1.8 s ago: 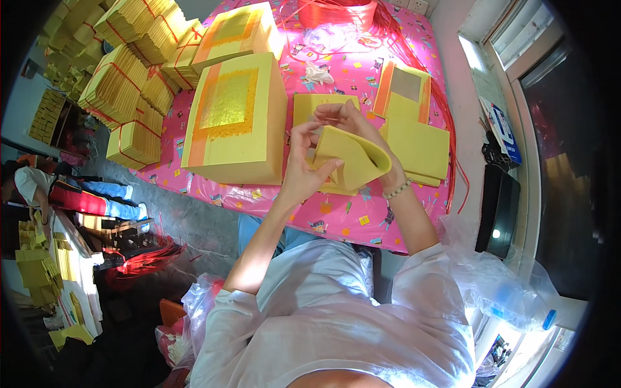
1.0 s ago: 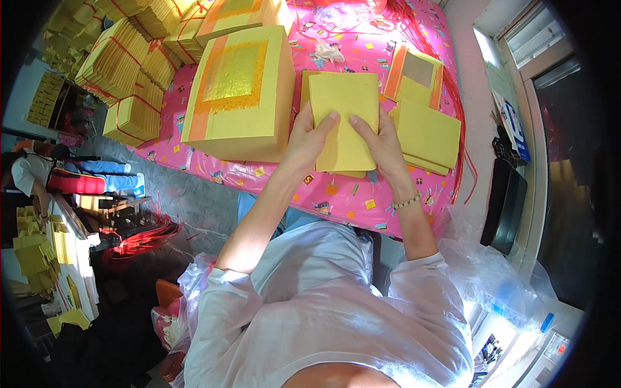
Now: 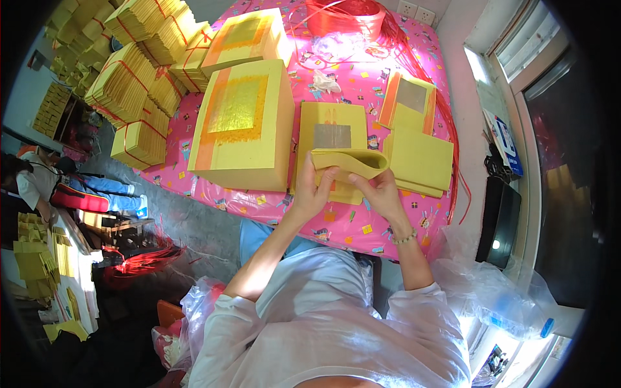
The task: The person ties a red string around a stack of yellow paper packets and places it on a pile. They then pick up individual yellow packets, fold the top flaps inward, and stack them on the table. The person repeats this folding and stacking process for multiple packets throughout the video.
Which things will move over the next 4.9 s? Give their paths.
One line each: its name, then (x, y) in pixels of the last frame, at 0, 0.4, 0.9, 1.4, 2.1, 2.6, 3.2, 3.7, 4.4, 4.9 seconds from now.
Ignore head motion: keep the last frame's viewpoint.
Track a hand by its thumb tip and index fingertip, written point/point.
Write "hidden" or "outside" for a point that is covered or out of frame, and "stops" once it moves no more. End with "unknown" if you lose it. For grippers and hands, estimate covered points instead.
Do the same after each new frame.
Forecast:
yellow joss paper packet: (349, 165) (348, 166) (349, 164) (345, 160) (344, 168) (337, 187) (331, 185) (332, 179) (338, 178) (419, 142)
left hand: (336, 167)/(329, 151) (334, 170)/(328, 157) (340, 156)/(339, 139) (337, 150)/(335, 136) (335, 159)/(332, 140) (330, 176)/(329, 150) (324, 174)/(321, 150) (324, 167)/(319, 143) (329, 169)/(326, 148) (333, 170)/(331, 146)
right hand: (352, 178)/(354, 157) (350, 180)/(352, 160) (357, 162)/(355, 152) (353, 154)/(349, 149) (360, 152)/(354, 147) (372, 146)/(365, 149) (355, 183)/(349, 190) (353, 193)/(346, 201) (362, 202)/(359, 195) (444, 160)/(452, 153)

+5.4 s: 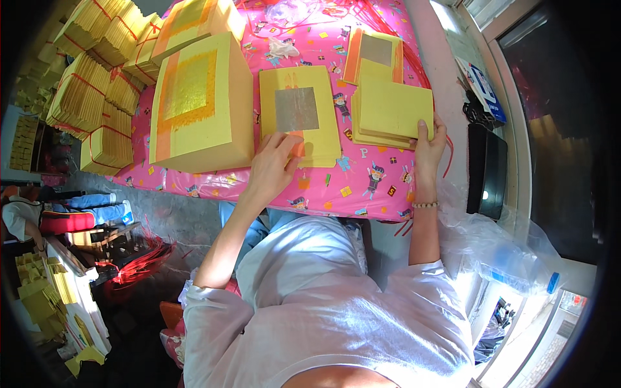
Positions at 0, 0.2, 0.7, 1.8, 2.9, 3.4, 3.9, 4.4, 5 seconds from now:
left hand: (296, 160)/(298, 142) (295, 160)/(298, 140) (292, 159)/(295, 140) (294, 159)/(294, 143) (287, 156)/(304, 138) (294, 160)/(303, 138) (294, 159)/(304, 137) (293, 154)/(302, 135) (290, 152)/(299, 128)
right hand: (421, 121)/(430, 114) (417, 125)/(431, 114) (327, 158)/(327, 145) (321, 154)/(319, 148) (337, 151)/(336, 145) (336, 153)/(335, 145) (338, 155)/(337, 149) (334, 146)/(337, 139) (329, 143)/(337, 131)

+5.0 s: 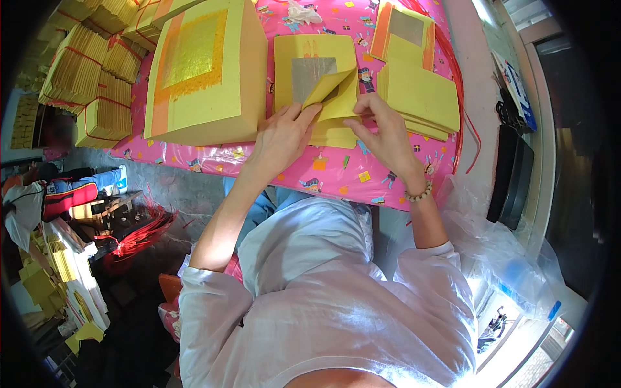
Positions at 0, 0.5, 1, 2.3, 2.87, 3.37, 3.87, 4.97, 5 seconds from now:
yellow joss paper packet: (316, 84) (317, 84) (316, 85) (315, 84) (332, 93) (345, 104) (334, 86) (344, 85) (345, 85)
left hand: (306, 128)/(319, 102) (299, 135)/(328, 112) (315, 140)/(323, 112) (307, 122)/(313, 90) (289, 129)/(284, 119) (317, 111)/(305, 80) (317, 99)/(310, 83) (320, 90)/(314, 65) (322, 91)/(315, 66)
right hand: (352, 122)/(362, 109) (353, 135)/(354, 117) (352, 130)/(354, 124) (349, 99)/(352, 82) (390, 38)/(355, 37) (339, 50)/(302, 61) (371, 53)/(335, 51) (342, 92)/(345, 75) (344, 93)/(346, 77)

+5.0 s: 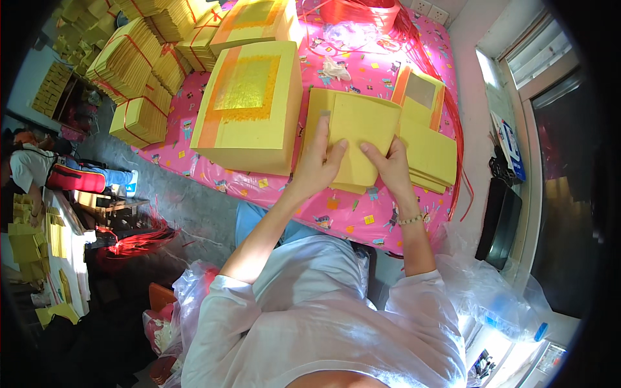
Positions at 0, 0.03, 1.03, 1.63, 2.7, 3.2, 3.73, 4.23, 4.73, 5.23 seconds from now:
yellow joss paper packet: (362, 139) (363, 139) (354, 147) (352, 162) (341, 175) (339, 162) (352, 179) (373, 174) (421, 150) (426, 150)
left hand: (343, 140)/(341, 119) (345, 141)/(342, 119) (346, 141)/(345, 125) (338, 157)/(338, 131) (330, 167)/(334, 148) (329, 158)/(329, 139) (337, 174)/(338, 152) (355, 162)/(359, 136) (339, 217)/(345, 208) (310, 331)/(308, 328)
right hand: (361, 144)/(365, 130) (362, 145)/(365, 132) (359, 143)/(356, 136) (370, 151)/(362, 145) (363, 185)/(356, 187) (359, 196)/(352, 198) (375, 197)/(372, 182) (406, 180)/(412, 161) (441, 163)/(458, 154) (382, 172)/(382, 164)

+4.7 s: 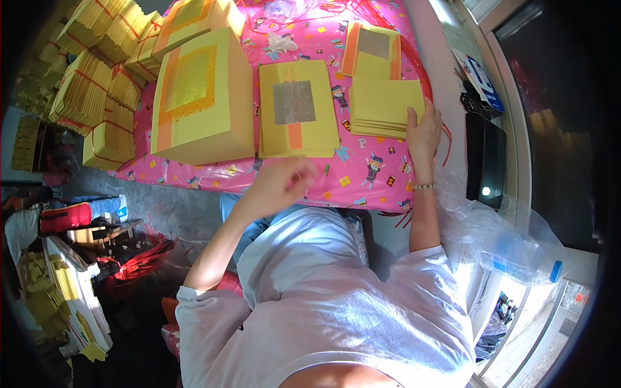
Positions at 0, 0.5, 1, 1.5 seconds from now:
left hand: (311, 185)/(315, 175) (310, 307)/(309, 305) (314, 307)/(310, 306) (316, 307)/(312, 304)
right hand: (410, 110)/(426, 98) (345, 130)/(343, 122) (320, 148)/(318, 138) (318, 147)/(316, 135)

